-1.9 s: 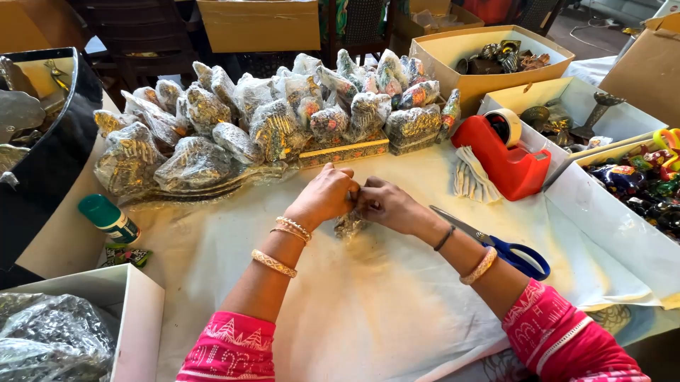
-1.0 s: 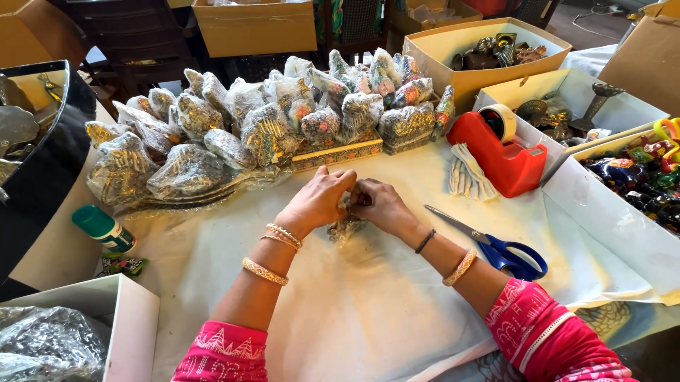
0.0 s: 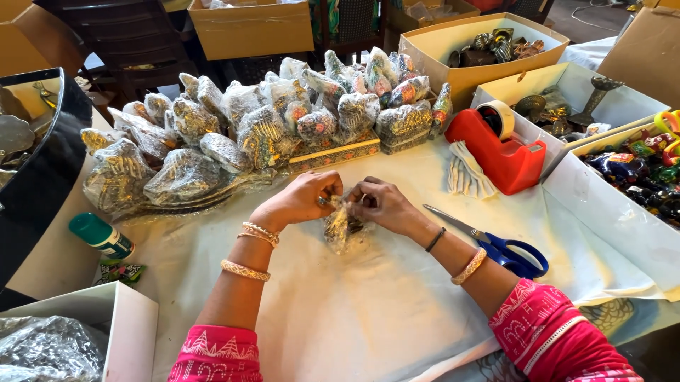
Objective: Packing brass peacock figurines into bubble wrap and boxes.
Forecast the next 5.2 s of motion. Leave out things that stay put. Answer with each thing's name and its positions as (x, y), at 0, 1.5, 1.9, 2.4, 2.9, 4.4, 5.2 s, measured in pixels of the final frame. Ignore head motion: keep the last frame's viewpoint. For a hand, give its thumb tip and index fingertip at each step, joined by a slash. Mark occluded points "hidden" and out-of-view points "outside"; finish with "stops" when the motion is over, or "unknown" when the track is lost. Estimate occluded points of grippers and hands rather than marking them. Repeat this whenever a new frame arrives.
left hand: (332, 210)/(336, 193) (347, 214)/(350, 194) (332, 204)/(337, 182) (337, 200)/(337, 196) (329, 204)/(335, 197) (320, 192)/(328, 182) (323, 189)/(329, 185)
right hand: (351, 210)/(354, 203) (359, 203)/(353, 202) (356, 212)/(361, 209) (353, 215)/(347, 207) (354, 214)/(346, 210) (352, 219)/(340, 216) (349, 220)/(340, 218)

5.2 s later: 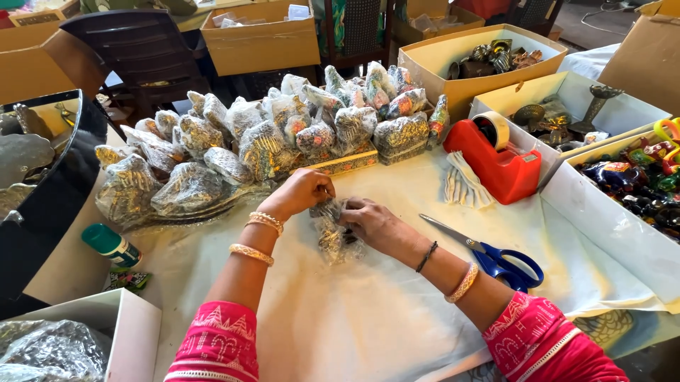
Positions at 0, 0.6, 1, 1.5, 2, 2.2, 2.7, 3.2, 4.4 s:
strip of clear tape: hidden hidden hidden hidden hidden hidden hidden (518, 134) (368, 187)
left hand: (325, 197)/(331, 193) (328, 201)/(325, 201) (333, 223)/(328, 212) (343, 237)/(333, 214) (339, 232)/(340, 208) (341, 230)/(340, 213) stops
right hand: (350, 227)/(341, 225) (352, 225)/(341, 225) (353, 225)/(342, 224) (344, 226)/(345, 222) (344, 219)/(351, 211) (359, 201)/(365, 194) (528, 141)/(532, 138) (527, 133)/(531, 135) (371, 180)/(374, 181)

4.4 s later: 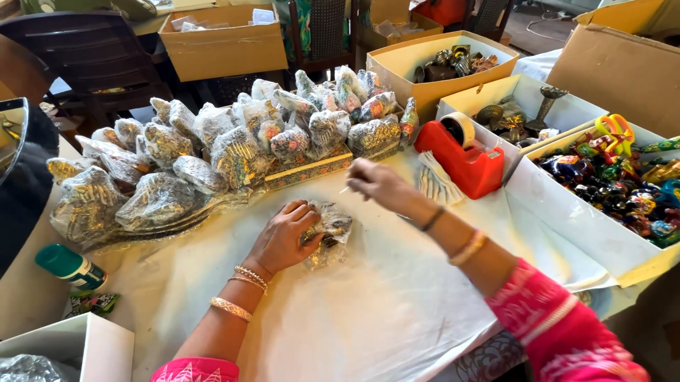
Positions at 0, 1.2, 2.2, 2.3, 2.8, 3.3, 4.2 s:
strip of clear tape: (345, 189) (326, 207) hidden hidden (320, 227) (320, 227) hidden
right hand: (348, 182)/(351, 183) (323, 213)/(323, 197) (324, 218)/(323, 206) (322, 225)/(324, 212) (328, 224)/(324, 218) (329, 224)/(324, 217) (323, 230)/(319, 216)

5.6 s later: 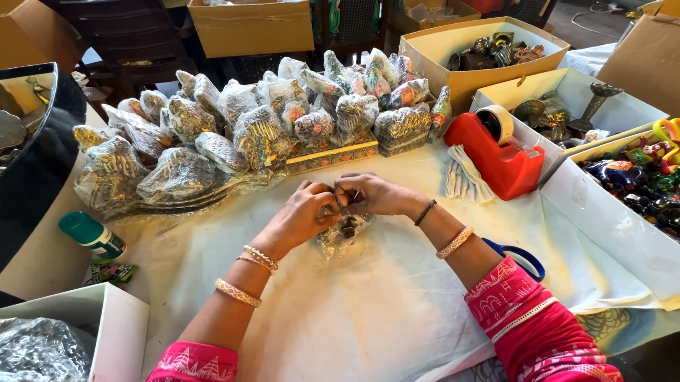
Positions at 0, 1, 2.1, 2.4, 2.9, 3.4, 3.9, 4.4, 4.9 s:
right hand: (345, 214)/(348, 203) (355, 215)/(354, 200) (353, 213)/(354, 210) (365, 219)/(353, 209) (351, 222)/(351, 211) (350, 217)/(352, 210) (349, 213)/(348, 208) (347, 209)/(349, 207) (362, 217)/(358, 209)

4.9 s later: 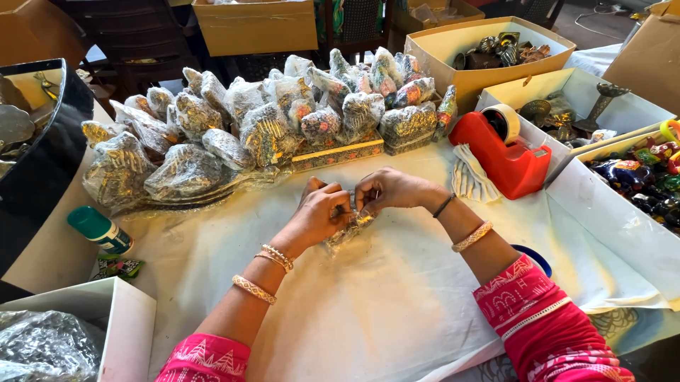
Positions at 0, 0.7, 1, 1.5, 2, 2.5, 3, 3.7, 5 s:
strip of clear tape: hidden hidden hidden hidden hidden hidden hidden (535, 153) (343, 201)
right hand: (366, 215)/(361, 208) (356, 213)/(354, 209) (354, 214)/(354, 211) (352, 211)/(353, 201) (351, 210)/(352, 201) (436, 136)/(432, 141) (527, 143)/(530, 139) (543, 144)/(552, 137) (345, 200)/(352, 197)

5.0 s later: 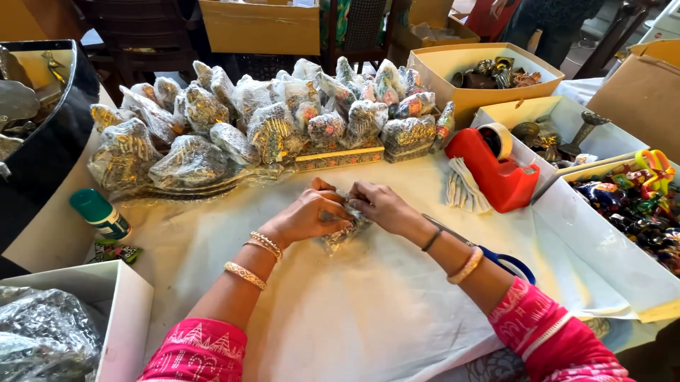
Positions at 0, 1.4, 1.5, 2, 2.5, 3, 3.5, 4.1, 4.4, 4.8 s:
left hand: (345, 230)/(350, 220) (339, 222)/(345, 198) (340, 221)/(346, 198) (340, 223)/(348, 206) (340, 226)/(349, 207) (336, 226)/(346, 206) (339, 244)/(354, 211) (342, 218)/(359, 205) (343, 224)/(351, 208) (341, 235)/(339, 214)
right hand: (350, 203)/(357, 201) (366, 197)/(359, 196) (369, 193)/(363, 194) (357, 236)/(352, 222) (351, 232)/(352, 221) (349, 233)/(347, 227) (360, 220)/(358, 212) (360, 218)/(357, 208) (357, 222)/(355, 211) (354, 227)/(352, 219)

